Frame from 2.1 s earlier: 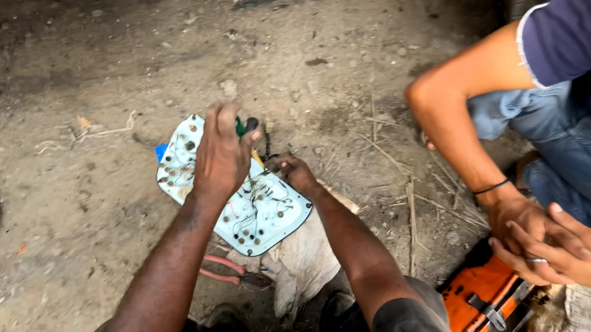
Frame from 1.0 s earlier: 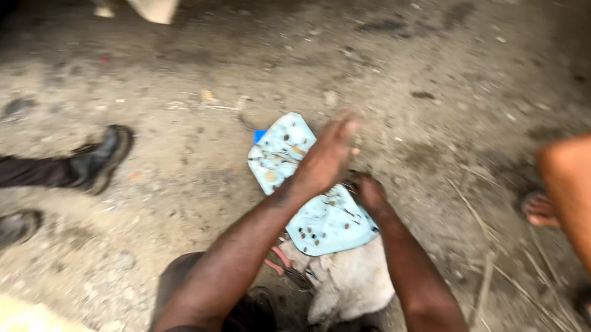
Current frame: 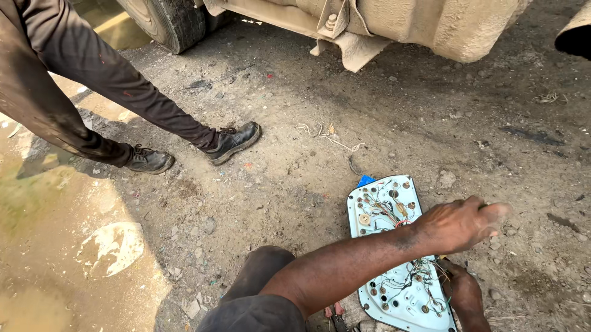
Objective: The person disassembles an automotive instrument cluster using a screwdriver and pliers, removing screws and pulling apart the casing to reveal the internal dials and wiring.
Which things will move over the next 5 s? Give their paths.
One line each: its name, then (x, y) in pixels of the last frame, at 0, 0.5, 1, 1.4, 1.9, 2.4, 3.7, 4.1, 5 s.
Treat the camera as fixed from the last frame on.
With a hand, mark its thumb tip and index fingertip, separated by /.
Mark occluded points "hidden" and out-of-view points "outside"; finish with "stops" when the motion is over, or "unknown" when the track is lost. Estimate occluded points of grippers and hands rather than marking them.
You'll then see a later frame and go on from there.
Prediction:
green-handled screwdriver: hidden (459, 233) (472, 231) (465, 225) (421, 191) (402, 183) (408, 188) (418, 197) hidden
light blue instrument cluster with wiring: (399, 254) (389, 242) (393, 246) (393, 248) (395, 251) (395, 249) (393, 247) (391, 250) (389, 252)
left hand: (491, 228)/(506, 203) (473, 223)/(488, 198) (480, 229)/(495, 210) (477, 229)/(485, 206) (428, 187)/(422, 165) (409, 184)/(405, 167) (413, 189)/(414, 173) (421, 197)/(434, 189) (462, 188)/(468, 166)
right hand: (447, 280)/(443, 261) (435, 270)/(433, 254) (435, 271)/(433, 259) (438, 273)/(432, 258) (440, 274)/(432, 262) (447, 277)/(437, 266) (439, 276)/(431, 264) stops

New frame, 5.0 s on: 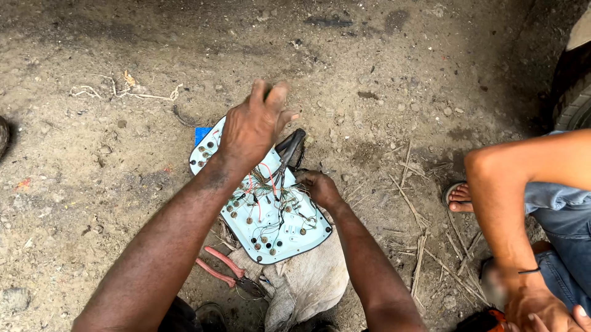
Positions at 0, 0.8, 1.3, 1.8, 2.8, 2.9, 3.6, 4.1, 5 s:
green-handled screwdriver: hidden (274, 111) (271, 106) (281, 111) hidden hidden (292, 105) (296, 103) (303, 100)
light blue instrument cluster with wiring: (261, 191) (261, 193) (263, 192) (269, 195) (272, 190) (274, 189) (276, 191) (282, 193) (272, 188)
left hand: (289, 111)/(285, 86) (289, 113)/(285, 78) (283, 108)/(281, 71) (286, 110)/(286, 73) (298, 100)/(290, 70) (295, 103)/(289, 72) (293, 123)/(294, 78) (304, 105)/(303, 80) (295, 96)/(303, 67)
right hand: (303, 187)/(295, 181) (300, 190)/(294, 183) (301, 187)/(296, 185) (298, 159)/(295, 159) (290, 152)/(287, 146) (291, 155)/(288, 147) (281, 134)/(286, 133) (272, 144)/(280, 130) (280, 141)/(283, 135)

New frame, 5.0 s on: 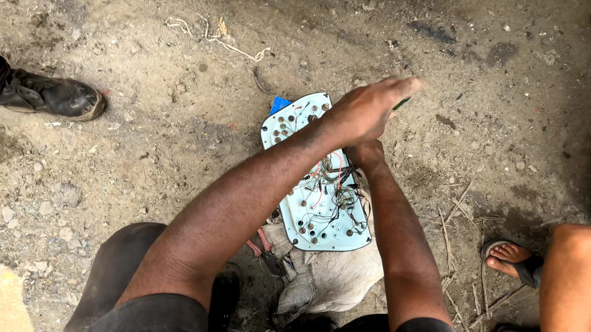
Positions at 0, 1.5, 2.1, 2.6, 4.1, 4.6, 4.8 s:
green-handled screwdriver: (399, 105) (271, 147) (268, 154) (271, 157) (302, 156) (293, 153) (282, 149)
light blue instrument cluster with wiring: (316, 175) (326, 153) stops
left hand: (392, 99)/(416, 72) (273, 145)/(272, 120) (270, 151)/(268, 125) (271, 156)/(271, 132) (300, 161)/(309, 135) (296, 163)/(302, 133) (285, 150)/(289, 118)
right hand: (342, 133)/(346, 128) (280, 179)/(277, 178) (285, 177)/(281, 186) (284, 177)/(281, 183) (286, 175)/(280, 176) (283, 179)/(279, 176) (279, 179)/(273, 177)

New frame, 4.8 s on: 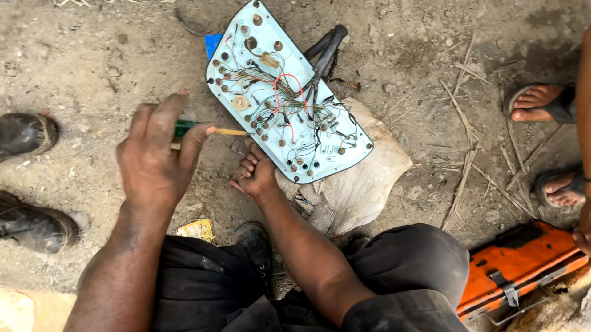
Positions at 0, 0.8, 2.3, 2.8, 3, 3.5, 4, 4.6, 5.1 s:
green-handled screwdriver: (201, 129) (204, 132) (206, 132) (224, 132) (221, 137) (169, 162) (326, 149) (358, 167) (369, 162)
light blue instrument cluster with wiring: (284, 100) (290, 101) (290, 101) (289, 105) (286, 101) (277, 92) (299, 115) (300, 105) (302, 115)
left hand: (209, 127)/(185, 91) (212, 135)/(191, 101) (214, 134)/(185, 94) (217, 129)/(228, 128) (236, 144)/(245, 143) (253, 141)/(255, 142) (256, 146)/(252, 141) (251, 140)/(247, 136) (227, 131)/(226, 135)
right hand: (255, 143)/(248, 143) (252, 124)/(235, 137) (244, 127)/(226, 127) (245, 119)/(237, 142) (239, 120)/(236, 145) (198, 104)/(208, 134) (328, 87)/(330, 126) (359, 93)/(362, 129) (377, 92)/(376, 128)

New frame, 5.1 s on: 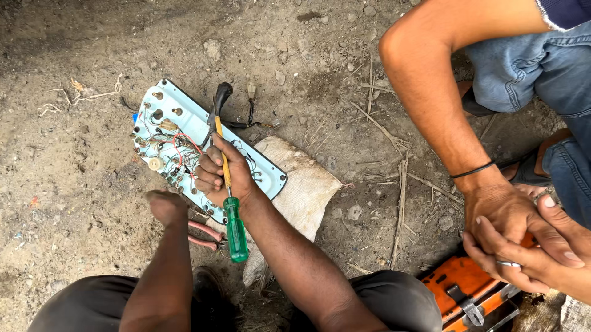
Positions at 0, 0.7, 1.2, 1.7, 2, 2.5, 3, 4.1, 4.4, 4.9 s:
green-handled screwdriver: (229, 194) (243, 182) (106, 59) (97, 63) (138, 80) (136, 80) (130, 80) (122, 116) (111, 121) (113, 118)
light blue instrument cluster with wiring: (205, 152) (205, 152) (205, 152) (205, 152) (205, 152) (205, 152) (205, 152) (205, 152) (205, 152) (221, 189)
left hand: (160, 188)/(161, 192) (235, 178)/(245, 156) (143, 60)/(141, 55) (107, 72)/(103, 73) (156, 88)/(155, 88) (142, 86)/(144, 84) (137, 87)/(138, 82) (125, 128)/(127, 117) (120, 128)/(113, 112) (131, 121)/(89, 92)
right hand: (219, 134)/(225, 164) (252, 124)/(238, 137) (286, 124)/(278, 119) (358, 172)/(356, 169) (513, 267)/(511, 262) (501, 245)/(502, 240) (468, 238)/(466, 232) (207, 152)/(211, 146) (203, 133)/(205, 126) (242, 149)/(243, 142)

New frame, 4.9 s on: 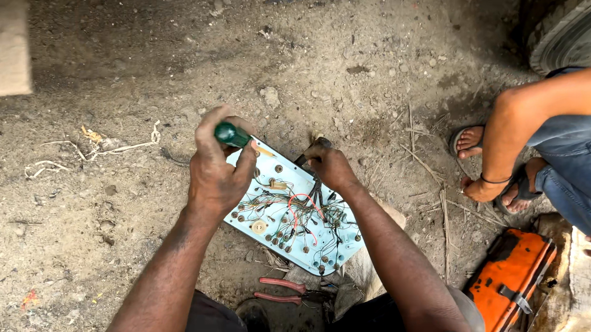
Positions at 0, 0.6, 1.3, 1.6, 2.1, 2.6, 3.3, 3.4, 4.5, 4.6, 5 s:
green-handled screwdriver: (242, 140) (246, 128) (260, 127) (266, 126) (275, 126) (272, 124) (261, 117) (251, 121) (241, 103) (242, 105) (246, 113)
light blue instrument cluster with wiring: (288, 207) (292, 215) (295, 209) (298, 210) (297, 210) (293, 214) (269, 228) (267, 222) (272, 212) stops
left hand: (252, 142)/(226, 109) (250, 131)/(238, 99) (248, 130)/(251, 106) (251, 130)/(259, 111) (281, 134)/(285, 112) (279, 133)/(284, 109) (261, 123)/(264, 106) (253, 126)/(256, 112) (257, 129)/(246, 123) (258, 128)/(246, 115) (259, 135)/(252, 120)
right hand: (309, 160)/(304, 153) (267, 149)/(261, 143) (266, 146)/(265, 143) (270, 144)/(270, 145) (269, 129)/(267, 132) (267, 138)/(267, 133) (269, 110)/(262, 105) (265, 109)/(253, 107) (243, 99)/(243, 69) (252, 97)/(260, 76) (242, 95)/(249, 74)

